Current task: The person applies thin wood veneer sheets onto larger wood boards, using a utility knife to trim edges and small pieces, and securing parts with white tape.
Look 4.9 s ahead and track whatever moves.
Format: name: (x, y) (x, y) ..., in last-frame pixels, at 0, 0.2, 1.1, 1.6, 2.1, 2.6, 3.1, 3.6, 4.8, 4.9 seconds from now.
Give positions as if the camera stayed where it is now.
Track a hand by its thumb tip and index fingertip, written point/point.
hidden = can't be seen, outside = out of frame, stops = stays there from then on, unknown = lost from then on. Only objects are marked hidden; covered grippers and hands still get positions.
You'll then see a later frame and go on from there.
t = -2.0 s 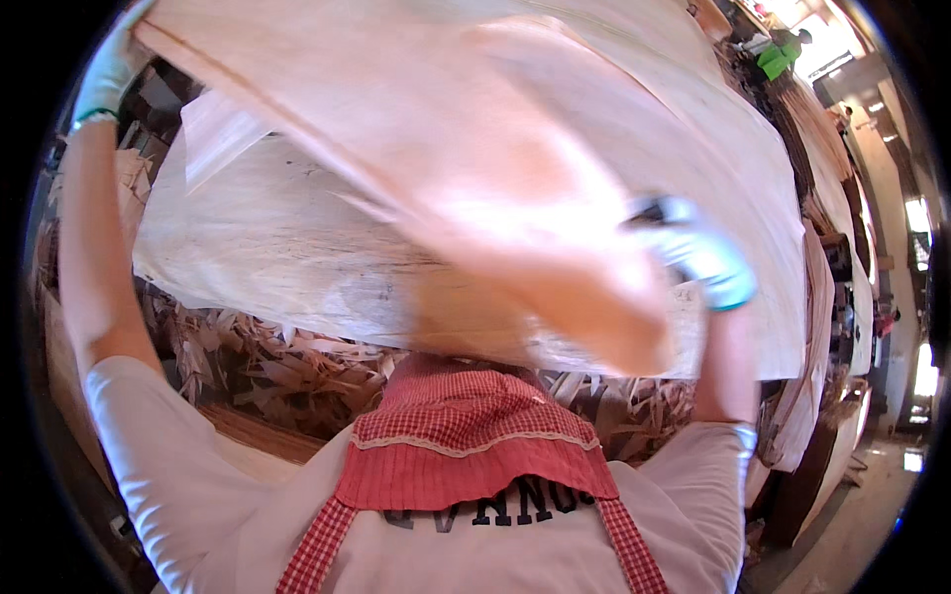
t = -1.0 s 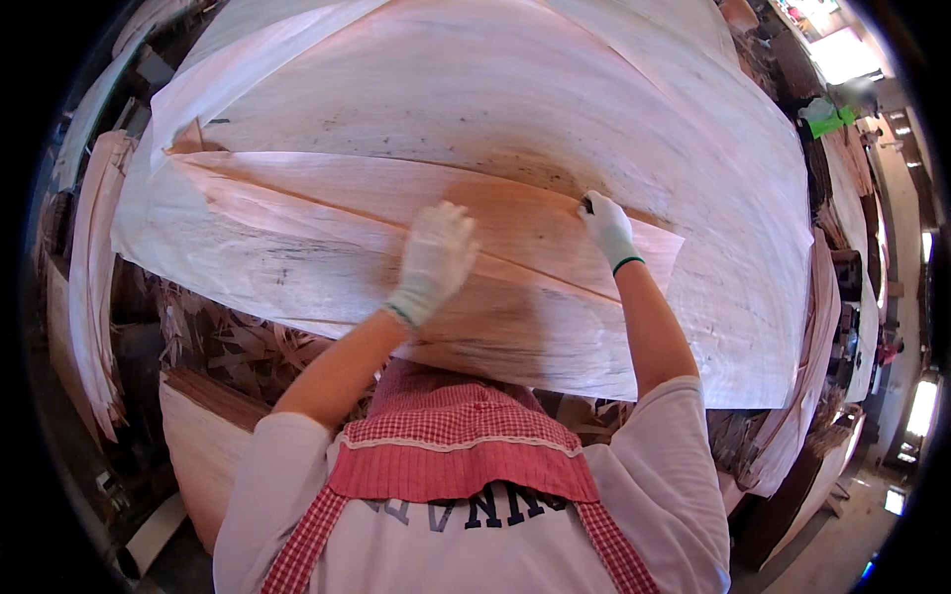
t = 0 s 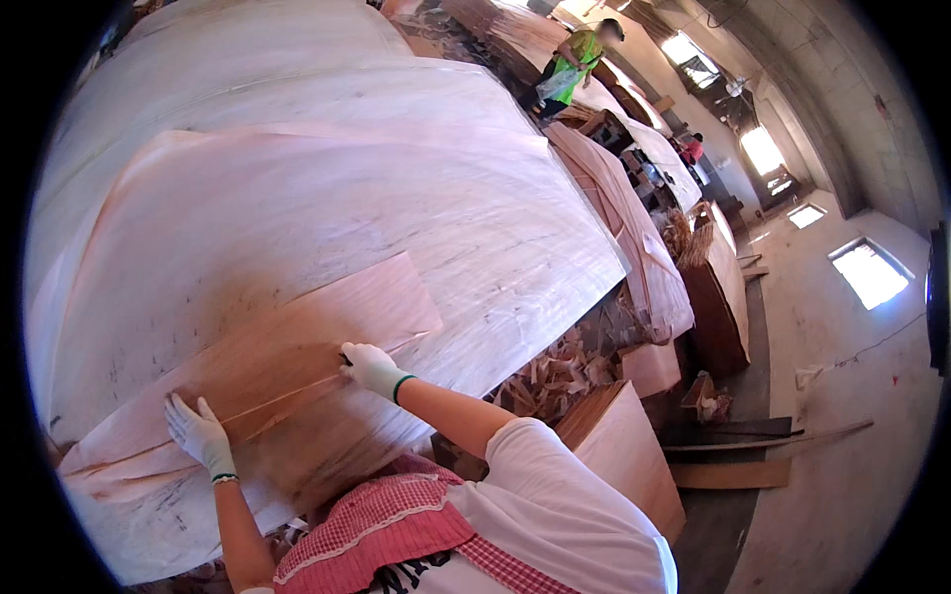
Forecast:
creased pink veneer strip: (267, 379) (267, 379) (267, 379) (267, 379) (267, 379) (267, 379) (267, 379) (267, 379) (236, 366) (226, 360)
black utility knife: (346, 359) (342, 361) (347, 352) (312, 349) (269, 425) (289, 430) (203, 556) (217, 561) (375, 313) (359, 265)
left hand: (195, 400)/(171, 394) (179, 391)/(159, 387) (179, 396)/(157, 387) (179, 395)/(157, 386) (178, 395)/(158, 386) (174, 403)/(156, 389) (361, 484)/(373, 486) (349, 508)/(367, 508) (182, 397)/(174, 387) (176, 396)/(173, 387)
right hand: (341, 368)/(347, 357) (341, 372)/(347, 360) (341, 363)/(349, 357) (307, 354)/(316, 353) (255, 420)/(262, 432) (265, 421)/(268, 435) (188, 555)/(199, 574) (204, 566)/(219, 583) (379, 311)/(377, 300) (362, 270)/(363, 257)

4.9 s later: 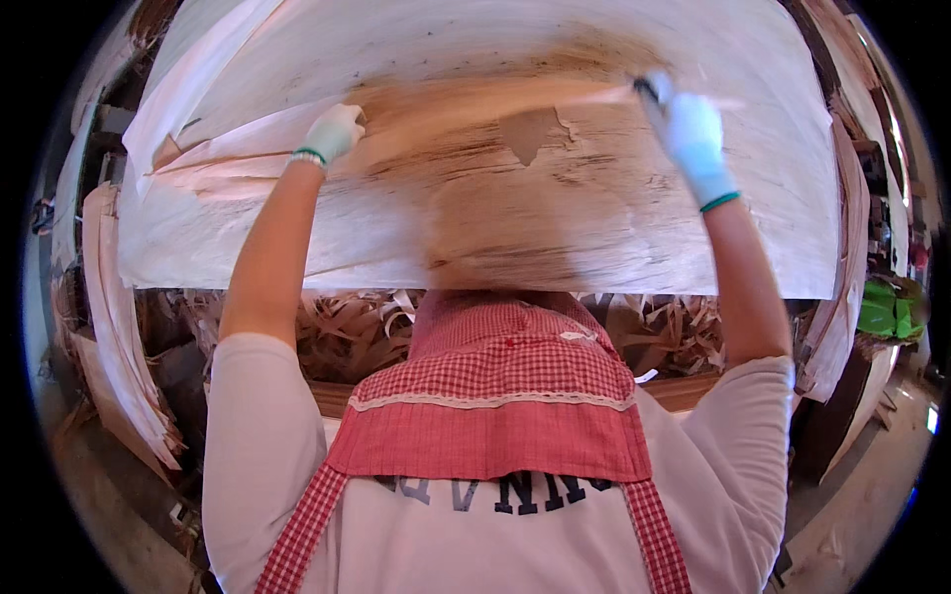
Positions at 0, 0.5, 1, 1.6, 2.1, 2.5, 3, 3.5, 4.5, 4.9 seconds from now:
creased pink veneer strip: (438, 119) (443, 132) (452, 180) (452, 180) (452, 180) (452, 180) (452, 180) (452, 180) (503, 131) (451, 150)
black utility knife: (646, 91) (658, 151) (520, 121) (450, 153) (630, 185) (539, 84) (459, 93) (713, 198) (776, 179) (791, 201)
left hand: (362, 128)/(362, 121) (405, 125)/(371, 116) (356, 120)/(342, 114) (372, 117)/(350, 104) (374, 120)/(357, 103) (380, 122)/(346, 102) (378, 124)/(344, 101) (366, 131)/(336, 105) (343, 139)/(341, 127) (326, 182)/(329, 164)
right hand: (647, 97)/(653, 87) (653, 148)/(655, 142) (519, 135)/(534, 134) (459, 159)/(474, 159) (643, 183)/(648, 179) (562, 90)/(562, 86) (475, 96)/(483, 90) (701, 193)/(710, 194) (760, 169)/(760, 174) (757, 205)/(751, 220)

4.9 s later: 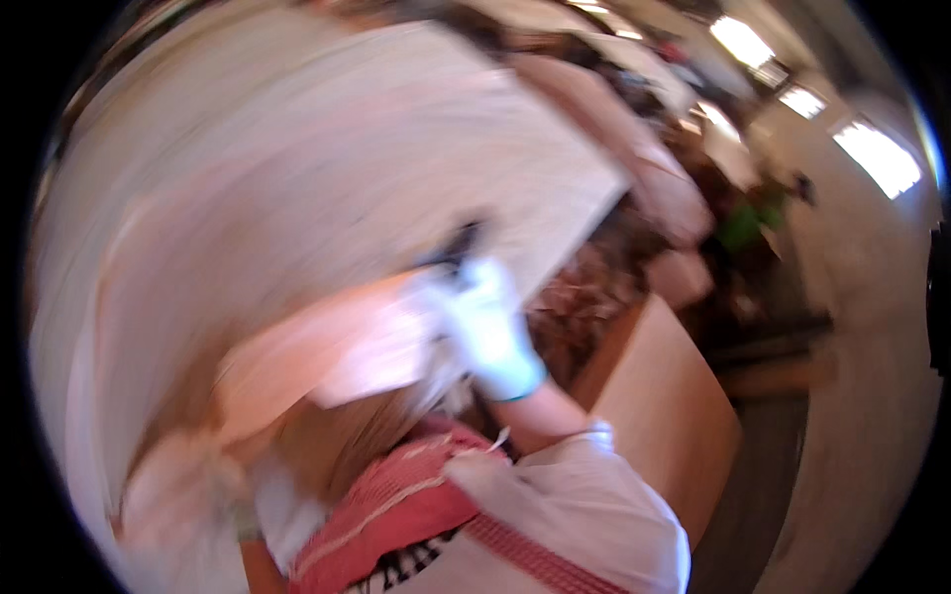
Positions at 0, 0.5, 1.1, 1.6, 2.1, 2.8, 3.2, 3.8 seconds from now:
creased pink veneer strip: (275, 379) (220, 412) (246, 443) (211, 517) (172, 474) (164, 425) stops
black utility knife: (458, 249) (563, 311) (636, 356) (545, 280) (216, 246) (142, 450) (136, 438) (120, 384)
wide pale pink veneer sheet: (111, 280) (111, 280) (111, 280) (111, 280) (111, 280) (115, 339) (104, 311) (177, 238)
left hand: (222, 447)/(215, 432) (168, 484)/(151, 469) (152, 503)/(150, 498) unknown
right hand: (433, 283)/(440, 292) (600, 327)/(643, 266) (633, 338)/(649, 305) (540, 276)/(536, 240) (188, 266)/(214, 208) (143, 452)/(144, 446) (137, 441)/(138, 434) (120, 390)/(124, 381)

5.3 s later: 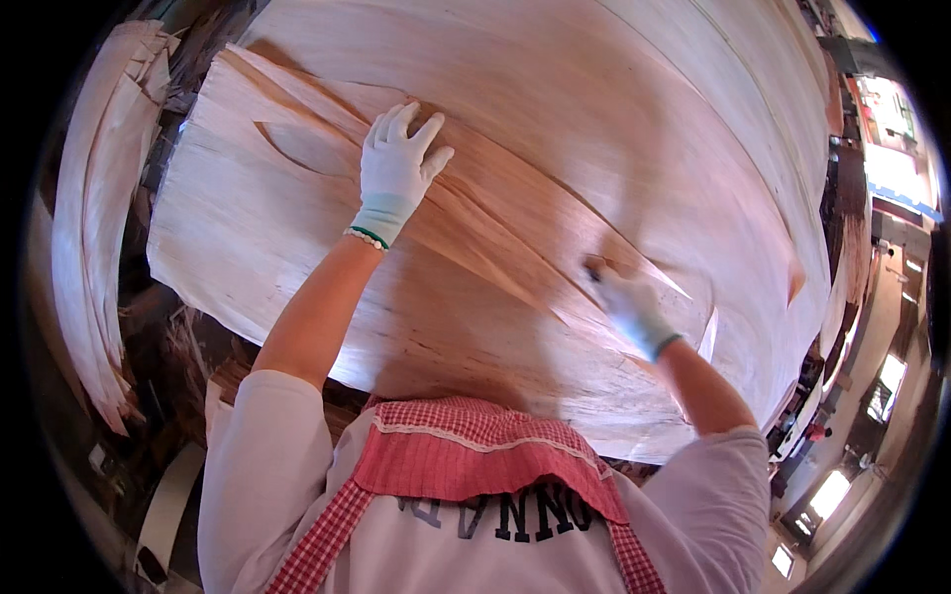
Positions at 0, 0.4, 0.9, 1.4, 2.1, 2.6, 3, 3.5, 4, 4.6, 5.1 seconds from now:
creased pink veneer strip: (461, 200) (461, 200) (461, 200) (461, 200) (519, 225) (486, 224) (448, 263) (194, 238) (285, 325) hidden hidden
black utility knife: (594, 270) (437, 145) (626, 308) (632, 248) (649, 351) (620, 385) (546, 465) outside outside outside (688, 509)
white tape strip: (901, 199) (901, 199) (901, 199) (901, 199) (901, 199) (901, 199) (901, 199) (901, 199) (901, 199) (901, 199) (917, 258)
left hand: (451, 146)/(445, 115) (455, 155)/(432, 101) (444, 149)/(426, 108) (415, 150)/(421, 138) (429, 149)/(433, 135) (438, 154)/(431, 144) (411, 140)/(405, 137) (171, 384)/(163, 351) (307, 400)/(303, 392) (920, 283)/(919, 195) (919, 362)/(913, 348)
right hand: (594, 288)/(598, 279) (462, 144)/(472, 141) (616, 310)/(629, 293) (638, 270)/(645, 264) (633, 357)/(647, 347) (617, 399)/(632, 394) (558, 475)/(566, 468) outside outside outside (724, 490)/(717, 473)

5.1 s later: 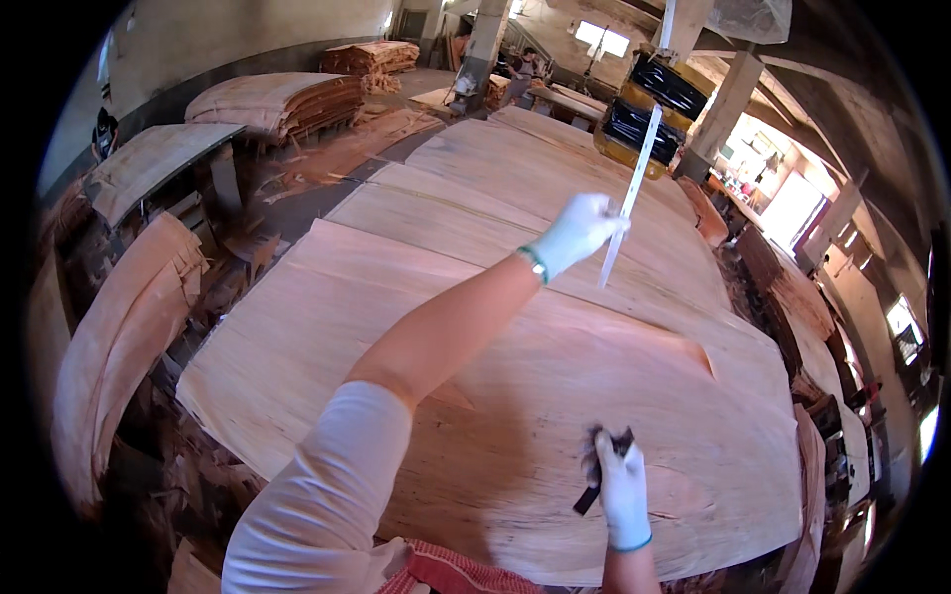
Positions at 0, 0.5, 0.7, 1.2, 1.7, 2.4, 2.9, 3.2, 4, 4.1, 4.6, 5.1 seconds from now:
black utility knife: (602, 475) (643, 289) (608, 381) (699, 428) (641, 461) (371, 447) (385, 428) (426, 442) (494, 421) (510, 413) (589, 522) (597, 535)
white tape strip: (629, 208) (579, 361) (576, 403) (728, 468) (526, 570) (348, 415) (367, 402) (391, 428) (444, 443) (489, 442) (563, 509) (605, 513)
left hand: (627, 225)/(623, 229) (522, 415)/(515, 409) (532, 317)/(540, 325) (713, 392)/(719, 375) (649, 420)/(642, 409) (338, 347)/(338, 346) (382, 345)/(377, 335) (409, 396)/(419, 379) (476, 426)/(487, 409) (472, 422)/(485, 406) (576, 509)/(579, 507) (588, 473)/(583, 468)
right hand: (606, 432)/(594, 430) (649, 217)/(633, 221) (614, 312)/(603, 316) (707, 393)/(735, 354) (673, 407)/(658, 397) (355, 414)/(354, 424) (382, 394)/(383, 403) (424, 407)/(427, 417) (490, 419)/(496, 423) (501, 414)/(507, 420) (579, 518)/(586, 513) (591, 530)/(587, 534)

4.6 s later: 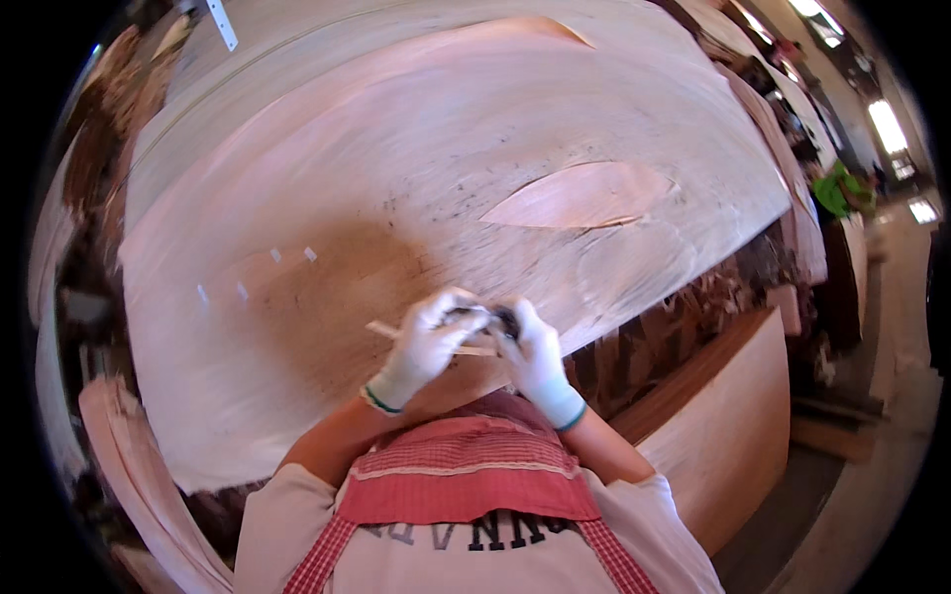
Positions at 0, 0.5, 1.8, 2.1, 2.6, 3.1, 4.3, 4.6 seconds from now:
black utility knife: (505, 319) (548, 308) (599, 244) (690, 254) (692, 228) (707, 231) (623, 227) (630, 239)
white tape strip: (438, 343) (517, 290) (583, 245) (673, 253) (676, 202) (706, 204) (624, 254) (633, 264)
left hand: (474, 315)/(479, 308) (482, 243)/(474, 240) (493, 232)/(485, 209) (618, 196)/(616, 190) (659, 196)/(662, 166) (653, 178)/(657, 174) (607, 236)/(614, 221) (605, 251)/(618, 232)
right hand: (488, 322)/(495, 309) (536, 306)/(535, 312) (591, 249)/(595, 252) (678, 247)/(677, 251) (677, 199)/(676, 205) (706, 211)/(703, 214) (608, 227)/(614, 235) (622, 239)/(628, 242)

